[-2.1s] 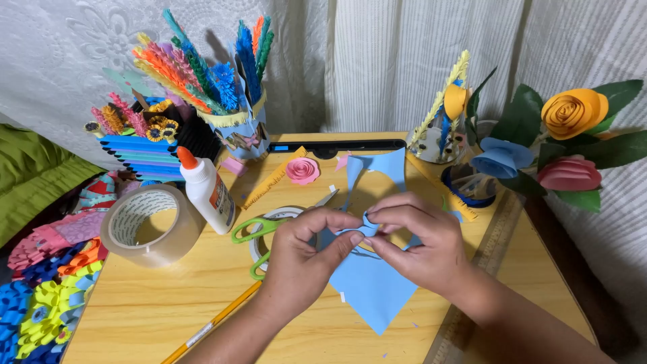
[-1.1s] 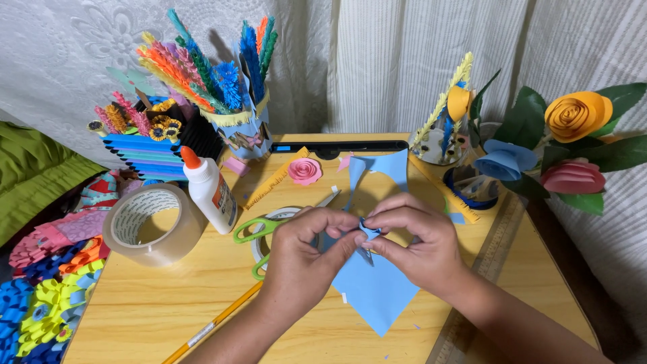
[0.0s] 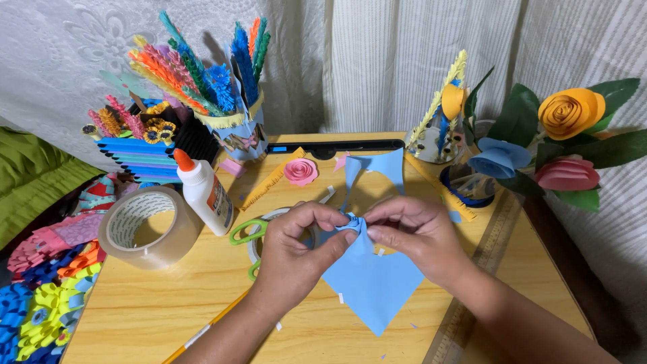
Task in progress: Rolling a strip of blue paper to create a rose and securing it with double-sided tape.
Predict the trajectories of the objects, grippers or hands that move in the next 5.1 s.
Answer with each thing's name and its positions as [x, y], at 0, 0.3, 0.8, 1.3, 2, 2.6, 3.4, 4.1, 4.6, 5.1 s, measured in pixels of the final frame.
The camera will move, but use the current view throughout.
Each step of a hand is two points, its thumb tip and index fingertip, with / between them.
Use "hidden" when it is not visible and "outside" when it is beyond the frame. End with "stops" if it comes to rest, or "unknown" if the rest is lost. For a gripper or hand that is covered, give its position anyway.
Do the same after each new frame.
left hand: [352, 232]/[346, 225] [357, 237]/[347, 230] [359, 238]/[354, 227] [345, 235]/[351, 215] [362, 243]/[363, 216] [358, 237]/[360, 225] [357, 232]/[354, 216] [359, 235]/[340, 217] [352, 250]/[357, 212] [355, 238]/[350, 219]
right hand: [370, 234]/[368, 220] [366, 237]/[364, 214] [366, 235]/[360, 219] [366, 233]/[370, 221] [363, 236]/[372, 220] [387, 214]/[370, 188] [364, 231]/[372, 196] [355, 243]/[358, 209] [364, 233]/[359, 210] [362, 234]/[355, 211]

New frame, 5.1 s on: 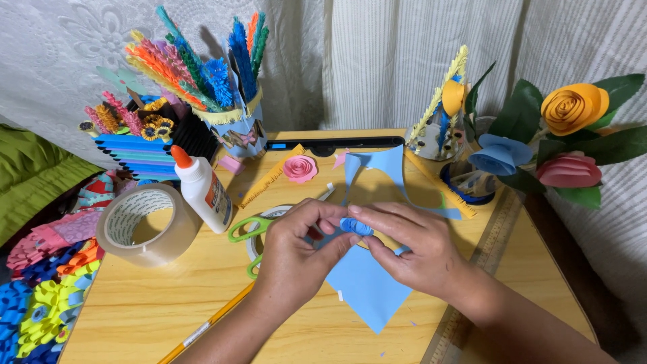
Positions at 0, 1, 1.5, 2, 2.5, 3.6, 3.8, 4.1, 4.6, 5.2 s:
blue paper strip rolled into a rose: [355, 226] [363, 231] [361, 230] [359, 231] [362, 247] [373, 213] [373, 207] [374, 207] [368, 214] [363, 235]
left hand: [356, 237]/[350, 218] [359, 238]/[359, 233] [356, 236]/[353, 233] [355, 234]/[350, 232] [364, 253]/[366, 251] [359, 239]/[350, 210] [367, 247]/[356, 223] [351, 228]/[348, 239] [347, 222]/[344, 233] [347, 232]/[351, 221]
right hand: [362, 233]/[355, 209] [361, 252]/[355, 193] [362, 256]/[364, 203] [378, 272]/[372, 200] [371, 255]/[374, 240] [375, 222]/[370, 199] [379, 215]/[372, 193] [384, 215]/[379, 196] [378, 221]/[374, 202] [365, 245]/[360, 220]

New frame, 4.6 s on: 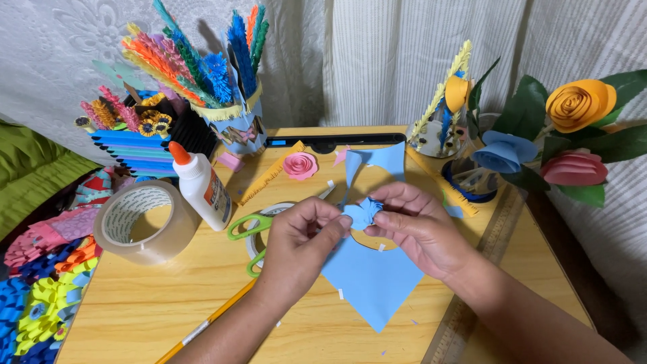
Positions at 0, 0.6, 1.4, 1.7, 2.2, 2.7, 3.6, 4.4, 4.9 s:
blue paper strip rolled into a rose: [368, 211] [363, 232] [362, 229] [360, 233] [354, 224] [351, 223] [354, 220] [354, 227] [355, 231]
left hand: [347, 219]/[344, 231] [347, 229]/[351, 218] [347, 228]/[349, 226] [344, 228]/[349, 233] [352, 234]/[356, 223] [348, 231]/[355, 213] [340, 226]/[351, 211] [333, 223]/[342, 221] [334, 225]/[352, 217]
right hand: [378, 218]/[374, 199] [365, 242]/[361, 217] [371, 224]/[370, 217] [368, 233]/[365, 216] [360, 241]/[360, 209] [370, 232]/[362, 207] [373, 214]/[377, 197] [369, 225]/[353, 215] [365, 228]/[354, 217]

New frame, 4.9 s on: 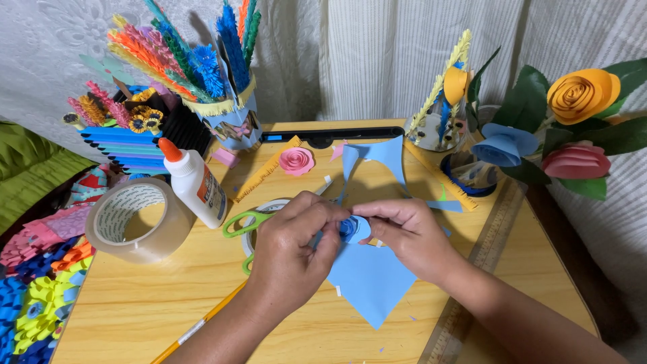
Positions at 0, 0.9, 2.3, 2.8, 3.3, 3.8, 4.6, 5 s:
blue paper strip rolled into a rose: [352, 229] [349, 231] [355, 257] [354, 254] [350, 254] [350, 250] [342, 230] [343, 245]
left hand: [330, 223]/[348, 214] [335, 218]/[337, 219] [327, 232]/[332, 225] [337, 230]/[340, 217] [338, 276]/[340, 245] [339, 261]/[341, 247] [330, 240]/[331, 228] [335, 247]/[335, 237]
right hand: [363, 225]/[351, 213] [363, 225]/[346, 213] [365, 294]/[345, 203] [367, 238]/[353, 202] [357, 219]/[363, 224] [357, 228]/[366, 234] [362, 226]/[362, 218] [359, 241]/[357, 234]

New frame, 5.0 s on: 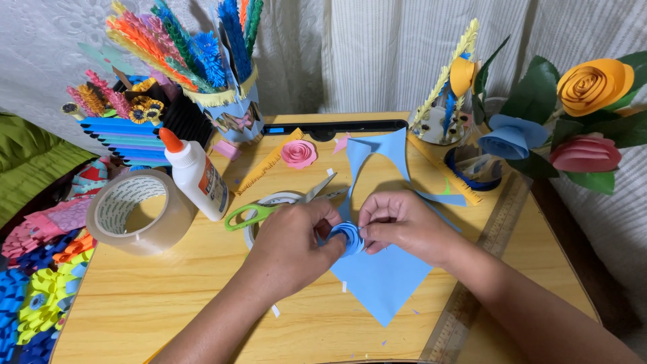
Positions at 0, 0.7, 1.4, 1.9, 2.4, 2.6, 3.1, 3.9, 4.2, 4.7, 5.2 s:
blue paper strip rolled into a rose: [346, 239] [346, 236] [345, 225] [343, 221] [346, 223] stops
left hand: [338, 240]/[338, 230] [343, 243]/[340, 229] [339, 227]/[333, 218] [337, 213]/[334, 212] [343, 217]/[338, 214] [343, 218]/[336, 211] [333, 219]/[334, 215] [338, 216]/[337, 215] [337, 215]/[334, 215] [341, 217]/[336, 223] [341, 220]/[337, 217]
right hand: [362, 235]/[360, 228] [362, 224]/[348, 211] [363, 217]/[345, 203] [362, 221]/[341, 200] [359, 219]/[342, 194] [358, 223]/[345, 194] [359, 223]/[345, 196] [364, 214]/[346, 202] [364, 215]/[347, 204] [355, 219]/[342, 205] [354, 221]/[343, 204]

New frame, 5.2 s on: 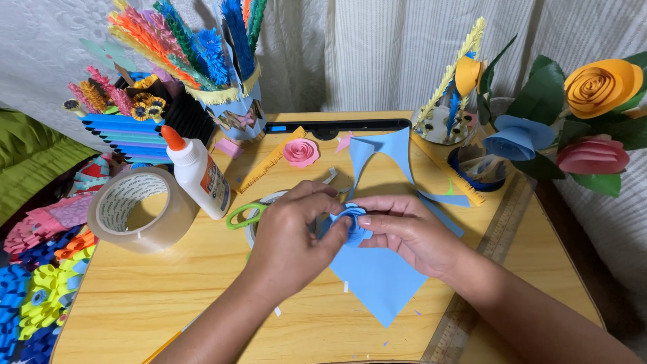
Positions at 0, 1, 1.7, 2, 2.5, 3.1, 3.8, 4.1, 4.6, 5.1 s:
blue paper strip rolled into a rose: [351, 224] [354, 223] [366, 208] [365, 208] [363, 215] [359, 215] [356, 210] [352, 206] [349, 196] [353, 207]
left hand: [343, 221]/[339, 217] [344, 227]/[340, 212] [335, 211]/[327, 196] [341, 223]/[336, 208] [335, 224]/[337, 223] [337, 217]/[338, 215] [332, 204]/[340, 206] [328, 198]/[335, 199] [321, 193]/[324, 196] [327, 197]/[331, 204]
right hand: [356, 222]/[345, 204] [362, 216]/[351, 201] [366, 218]/[356, 187] [368, 217]/[361, 190] [368, 214]/[359, 188] [377, 198]/[365, 179] [383, 192]/[374, 176] [390, 180]/[381, 167] [387, 182]/[381, 170] [375, 198]/[366, 193]

